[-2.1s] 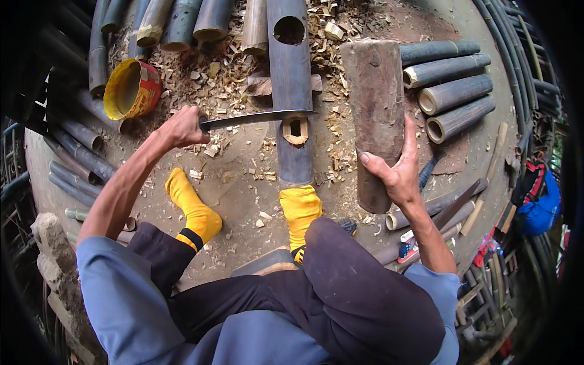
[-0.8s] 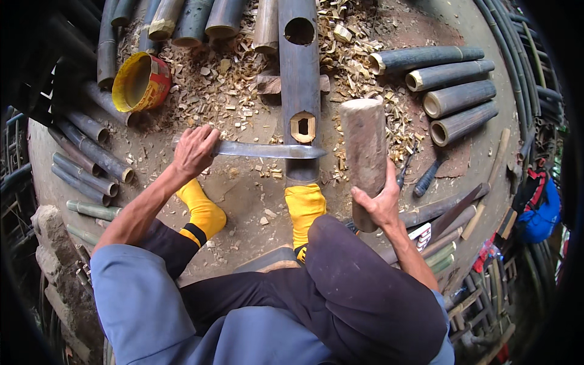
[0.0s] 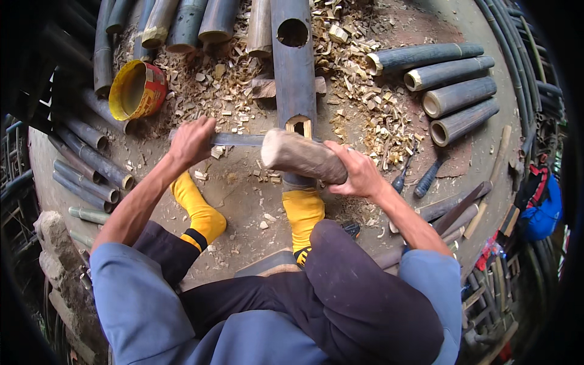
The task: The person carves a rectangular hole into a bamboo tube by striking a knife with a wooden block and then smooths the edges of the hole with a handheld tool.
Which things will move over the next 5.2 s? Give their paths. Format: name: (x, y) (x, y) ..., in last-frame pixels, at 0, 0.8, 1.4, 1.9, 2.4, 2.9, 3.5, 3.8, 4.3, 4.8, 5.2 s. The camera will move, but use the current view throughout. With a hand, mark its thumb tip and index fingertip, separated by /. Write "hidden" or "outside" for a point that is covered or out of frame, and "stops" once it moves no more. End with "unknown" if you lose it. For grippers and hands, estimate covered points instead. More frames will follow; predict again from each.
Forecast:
long straight knife: (239, 140) (455, 87) (451, 83) stops
wooden log mallet: (304, 157) (353, 167) stops
curved carving knife with black wrapped handle: (429, 175) (429, 175) (429, 175) (429, 175) (429, 175) (429, 175) (429, 175) (429, 175) (426, 193) (423, 251) (180, 162)
left hand: (205, 142)/(207, 132) (306, 140)/(317, 121) (297, 115)/(298, 107) (307, 114)/(313, 106) (304, 114)/(309, 109) (350, 149)/(348, 138) (295, 147)/(294, 142) (286, 169)/(286, 164) (270, 225)/(268, 219) (290, 232)/(289, 224) (294, 231)/(294, 222)
right hand: (329, 191)/(327, 156) (437, 130)/(446, 130) (435, 97)/(450, 86) (342, 54)/(336, 39) (345, 61)/(341, 45) (356, 138)/(341, 133) (435, 127)/(440, 114) (403, 183)/(419, 179) (425, 180)/(424, 179) (408, 232)/(424, 220) (234, 154)/(234, 106)

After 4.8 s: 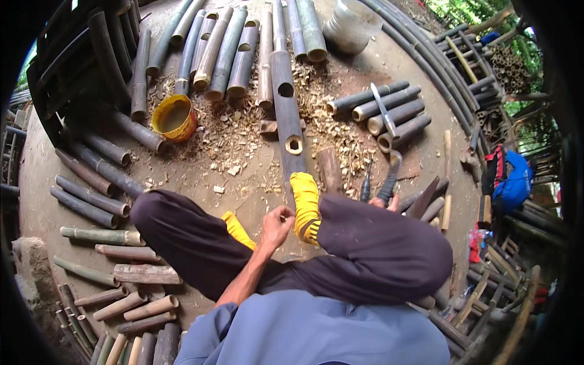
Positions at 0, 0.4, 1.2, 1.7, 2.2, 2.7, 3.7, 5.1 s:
curved carving knife with black wrapped handle: (389, 182) (247, 113) (280, 81) (330, 105) (320, 119) (307, 142) (310, 118) (317, 105)
left hand: (293, 217)/(291, 214) (295, 220)/(294, 216) (260, 140)/(260, 143) (272, 100)/(269, 100) (307, 155)/(316, 156) (299, 166)/(302, 177) (303, 154)/(313, 152) (328, 163)/(314, 160)
right hand: (379, 195)/(389, 189) (267, 131)/(267, 109) (276, 130)/(276, 118) (329, 162)/(330, 139) (331, 160)/(311, 151) (312, 189)/(302, 168) (322, 161)/(314, 156) (311, 144)/(311, 151)

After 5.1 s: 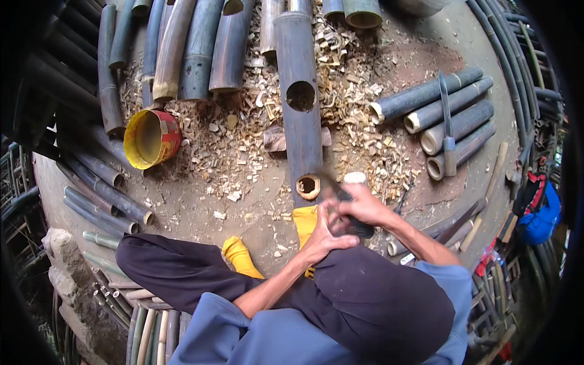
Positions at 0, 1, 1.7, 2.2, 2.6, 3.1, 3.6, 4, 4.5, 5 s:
curved carving knife with black wrapped handle: (345, 205) (275, 235) (261, 189) (264, 226) (264, 194) (264, 178) (287, 247) (282, 165) (276, 236) (260, 195)
left hand: (351, 230)/(338, 200) (270, 245)/(267, 231) (232, 185)/(238, 178) (265, 238)/(259, 226) (256, 203)/(255, 194) (239, 168)/(243, 167) (291, 253)/(283, 240) (255, 156)/(257, 153) (277, 247)/(272, 233) (247, 201)/(247, 190)
right hand: (334, 197)/(335, 195) (279, 224)/(267, 215) (264, 199)/(261, 177) (273, 219)/(272, 216) (283, 202)/(275, 191) (269, 191)/(269, 173) (295, 234)/(294, 232) (286, 175)/(286, 159) (292, 223)/(284, 217) (279, 193)/(270, 185)

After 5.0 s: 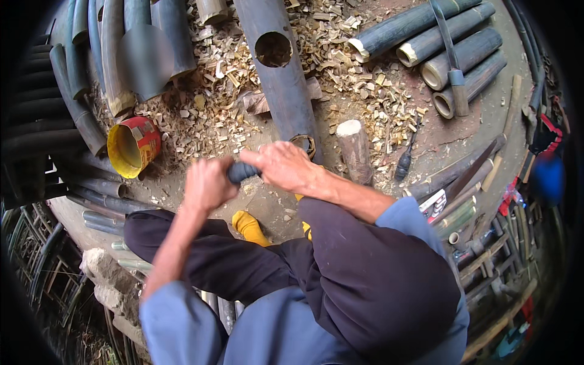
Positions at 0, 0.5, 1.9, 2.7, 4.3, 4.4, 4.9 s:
curved carving knife with black wrapped handle: (246, 170) (253, 170) (328, 142) (336, 179) (343, 149) (345, 155) (128, 180)
left hand: (235, 179)/(233, 167) (264, 203)/(256, 188) (308, 134)/(322, 122) (329, 156)/(336, 166) (341, 167)/(350, 162) (343, 175)/(348, 165) (139, 184)/(140, 188)
right hand: (266, 164)/(253, 157) (290, 185)/(293, 141) (338, 136)/(322, 123) (337, 186)/(330, 160) (352, 163)/(351, 152) (344, 169)/(341, 157) (296, 152)/(284, 132)

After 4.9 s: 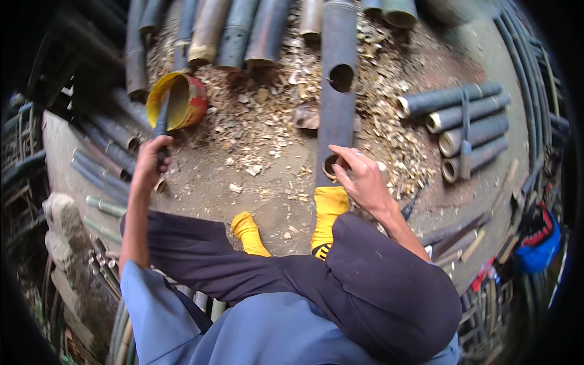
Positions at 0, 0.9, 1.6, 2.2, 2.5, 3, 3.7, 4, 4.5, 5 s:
curved carving knife with black wrapped handle: (162, 128) (274, 195) (281, 191) (307, 232) (280, 196) (311, 145) (308, 150) (285, 172) (298, 226) (322, 140)
left hand: (171, 137)/(168, 143) (254, 212)/(258, 187) (267, 197)/(268, 186) (314, 239)/(304, 227) (277, 207)/(275, 191) (293, 142)/(291, 139) (283, 138)/(284, 136) (265, 176)/(267, 167) (302, 231)/(295, 219) (297, 130)/(294, 124)
right hand: (343, 166)/(339, 146) (286, 198)/(283, 183) (297, 194)/(290, 179) (317, 222)/(315, 221) (296, 193)/(290, 189) (318, 158)/(316, 149) (315, 160)/(312, 141) (303, 181)/(299, 166) (310, 213)/(313, 211) (317, 156)/(322, 144)

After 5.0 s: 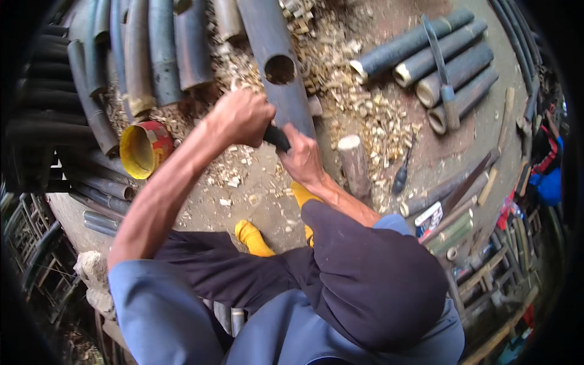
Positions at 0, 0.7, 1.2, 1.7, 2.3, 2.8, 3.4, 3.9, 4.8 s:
curved carving knife with black wrapped handle: (277, 138) (338, 186) (321, 145) (322, 155) (331, 191) (341, 175) (341, 171) (337, 162) (292, 162)
left hand: (249, 138)/(244, 133) (338, 171)/(336, 177) (306, 146)/(319, 136) (307, 150)/(323, 143) (319, 173)/(326, 181) (326, 167)/(338, 169) (324, 164)/(336, 166) (332, 161)/(339, 157) (279, 195)/(272, 177)
right hand: (278, 155)/(279, 142) (339, 198)/(343, 176) (333, 134)/(331, 127) (342, 148)/(342, 140) (330, 197)/(333, 187) (356, 179)/(347, 167) (356, 176)/(346, 167) (351, 163)/(344, 151) (306, 182)/(306, 152)

